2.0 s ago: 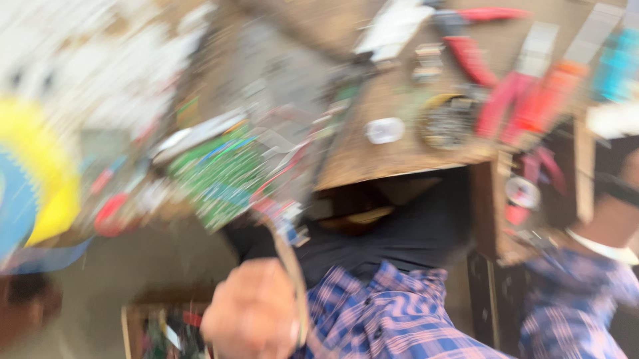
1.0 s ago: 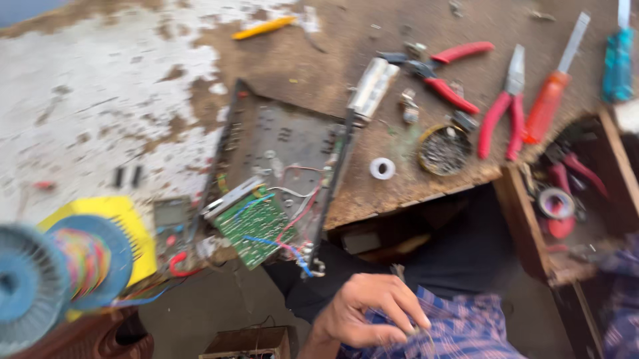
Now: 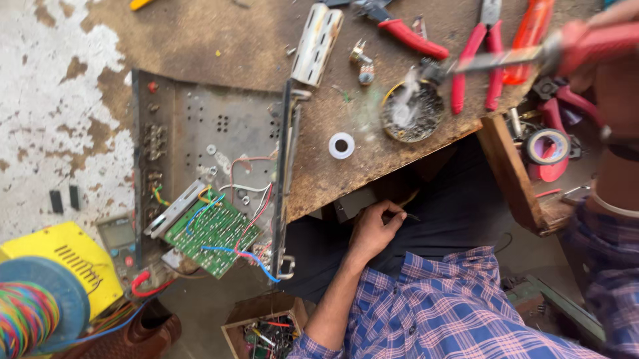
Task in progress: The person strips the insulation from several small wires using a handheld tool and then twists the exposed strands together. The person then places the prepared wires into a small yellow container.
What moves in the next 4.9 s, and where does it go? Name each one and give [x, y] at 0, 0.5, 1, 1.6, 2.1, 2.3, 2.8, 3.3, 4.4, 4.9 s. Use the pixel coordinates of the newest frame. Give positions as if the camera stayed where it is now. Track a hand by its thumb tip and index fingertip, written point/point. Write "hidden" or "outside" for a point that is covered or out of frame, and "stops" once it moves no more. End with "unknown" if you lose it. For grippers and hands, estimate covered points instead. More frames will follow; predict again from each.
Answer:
red-handled soldering iron: [569, 48] [608, 34] [626, 33] [635, 10] outside [539, 86] [580, 95] outside outside outside
thin grey-brown multi-strand wire: [410, 216] hidden hidden hidden hidden [395, 206] [376, 201] hidden hidden hidden
left hand: [403, 215]/[400, 213] [405, 212]/[399, 209] [410, 208]/[401, 205] [378, 186]/[362, 174] [395, 198]/[385, 188] [397, 198]/[393, 191] [368, 188]/[382, 189] [368, 180]/[394, 188] [407, 228]/[389, 219] [399, 216]/[383, 203]
right hand: [591, 68]/[552, 66] outside/[637, 53] [633, 56]/[635, 59] outside outside/[622, 33] [580, 106]/[564, 79] [632, 75]/[591, 97] outside outside outside

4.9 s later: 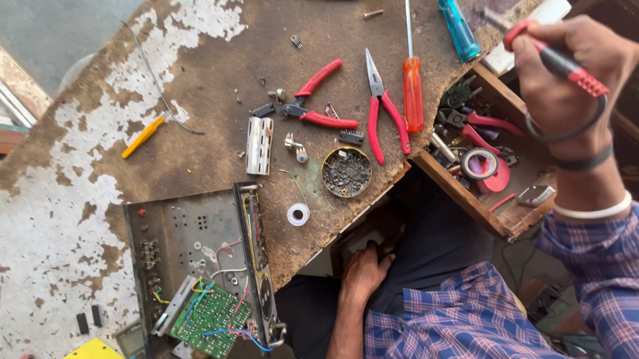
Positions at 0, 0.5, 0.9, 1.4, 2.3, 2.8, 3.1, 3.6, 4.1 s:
red-handled soldering iron: [534, 48] [540, 48] [504, 66] [499, 83] hidden hidden hidden hidden hidden
thin grey-brown multi-strand wire: hidden hidden hidden hidden hidden [357, 257] [336, 260] [343, 246] [363, 206]
left hand: [392, 254]/[376, 246] [380, 245]/[364, 231] [379, 247]/[363, 231] [378, 246]/[362, 232] [375, 236]/[363, 220] [351, 268]/[339, 250] [333, 267]/[320, 257] [345, 255]/[335, 248] [344, 271]/[338, 254]
right hand: [542, 41]/[548, 37] [552, 47]/[549, 42] [529, 45]/[503, 73] [513, 58]/[496, 88] [440, 108]/[430, 103] [379, 191]/[365, 188] [346, 269]/[328, 237] [338, 232]/[340, 227] [388, 138]/[386, 147]

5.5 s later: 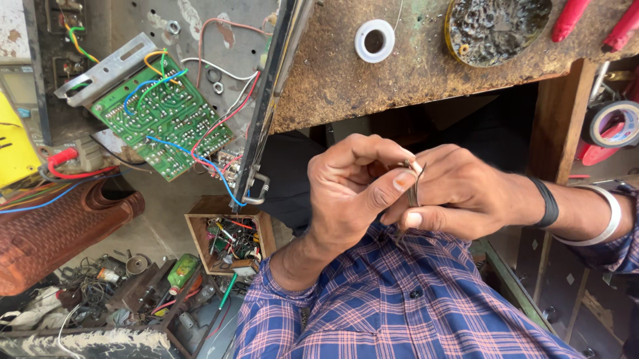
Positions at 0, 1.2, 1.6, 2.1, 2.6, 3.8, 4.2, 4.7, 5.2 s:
thin grey-brown multi-strand wire: [413, 189] [417, 160] [417, 153] [428, 156] [420, 167] [421, 140] [426, 142] [430, 143] [441, 141]
left hand: [403, 173]/[397, 157] [412, 163]/[400, 108] [414, 161]/[400, 105] [424, 161]/[389, 83] [415, 169]/[378, 95] [419, 143]/[383, 113] [422, 148]/[376, 104] [426, 150]/[380, 101] [436, 151]/[397, 101]
right hand: [411, 223]/[400, 220] [427, 165]/[450, 157] [431, 165]/[451, 156] [441, 159]/[507, 113] [428, 168]/[481, 143] [433, 144]/[472, 73] [437, 153]/[516, 78] [439, 142]/[486, 112] [452, 133]/[476, 127]

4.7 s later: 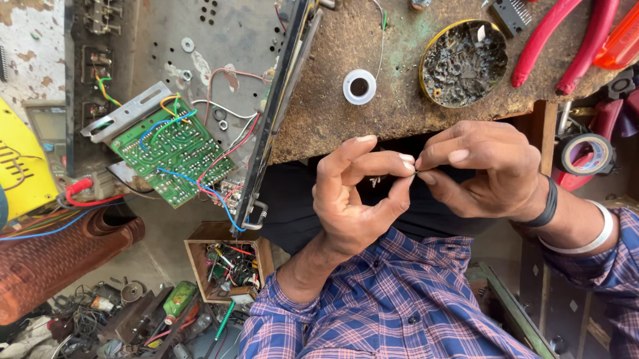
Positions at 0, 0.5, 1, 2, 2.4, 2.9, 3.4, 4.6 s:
thin grey-brown multi-strand wire: [411, 174] [421, 172] [425, 176] [409, 181] [401, 178] [416, 179] [429, 187] [426, 193]
left hand: [409, 179]/[366, 138] [418, 179]/[381, 138] [423, 182]/[392, 150] [406, 185]/[376, 156] [403, 186]/[363, 153] [412, 188]/[372, 144] [420, 197]/[382, 157] [420, 203]/[380, 167]
right hand: [420, 172]/[455, 149] [431, 163]/[450, 160] [436, 170]/[447, 175] [422, 177]/[442, 166] [432, 175]/[457, 156] [430, 173]/[455, 182] [452, 170]/[504, 142] [438, 199]/[440, 178]

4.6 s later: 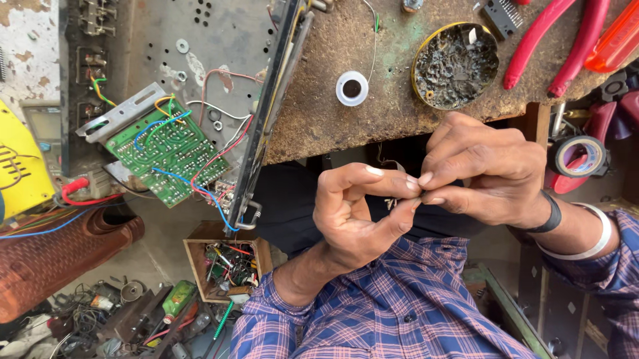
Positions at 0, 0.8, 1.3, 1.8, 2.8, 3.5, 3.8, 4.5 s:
thin grey-brown multi-strand wire: [417, 195] [416, 198] [427, 191] [409, 188] [415, 168] [413, 179] [418, 183] [419, 184]
left hand: [412, 205]/[372, 170] [412, 203]/[374, 168] [410, 200]/[403, 173] [407, 191]/[399, 185] [402, 177]/[394, 162] [405, 182]/[388, 147] [408, 188]/[390, 144] [417, 184]/[386, 130]
right hand: [429, 202]/[431, 181] [424, 200]/[427, 186] [445, 196]/[448, 182] [430, 196]/[440, 152] [438, 174]/[441, 130] [433, 189]/[460, 146] [430, 192]/[471, 156] [431, 191]/[477, 176]

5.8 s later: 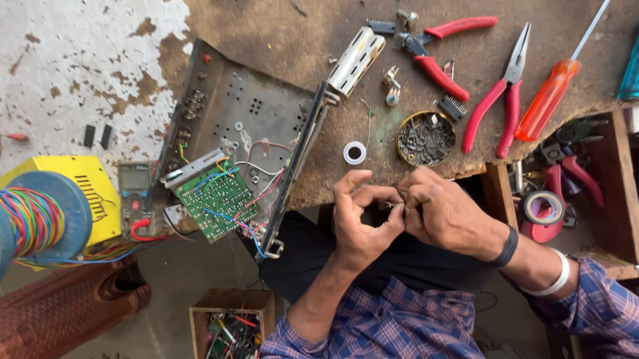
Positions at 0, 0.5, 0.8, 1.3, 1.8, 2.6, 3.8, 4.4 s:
left hand: [401, 207]/[367, 172] [392, 206]/[348, 157] [392, 209]/[346, 156] [391, 209]/[348, 154] [394, 209]/[361, 160] [396, 212]/[370, 166] [387, 205]/[360, 164] [393, 213]/[360, 165]
right hand: [404, 203]/[417, 203] [400, 212]/[420, 187] [399, 213]/[423, 189] [400, 211]/[424, 191] [402, 211]/[424, 196] [404, 212]/[419, 192] [400, 199]/[404, 191] [406, 211]/[403, 201]

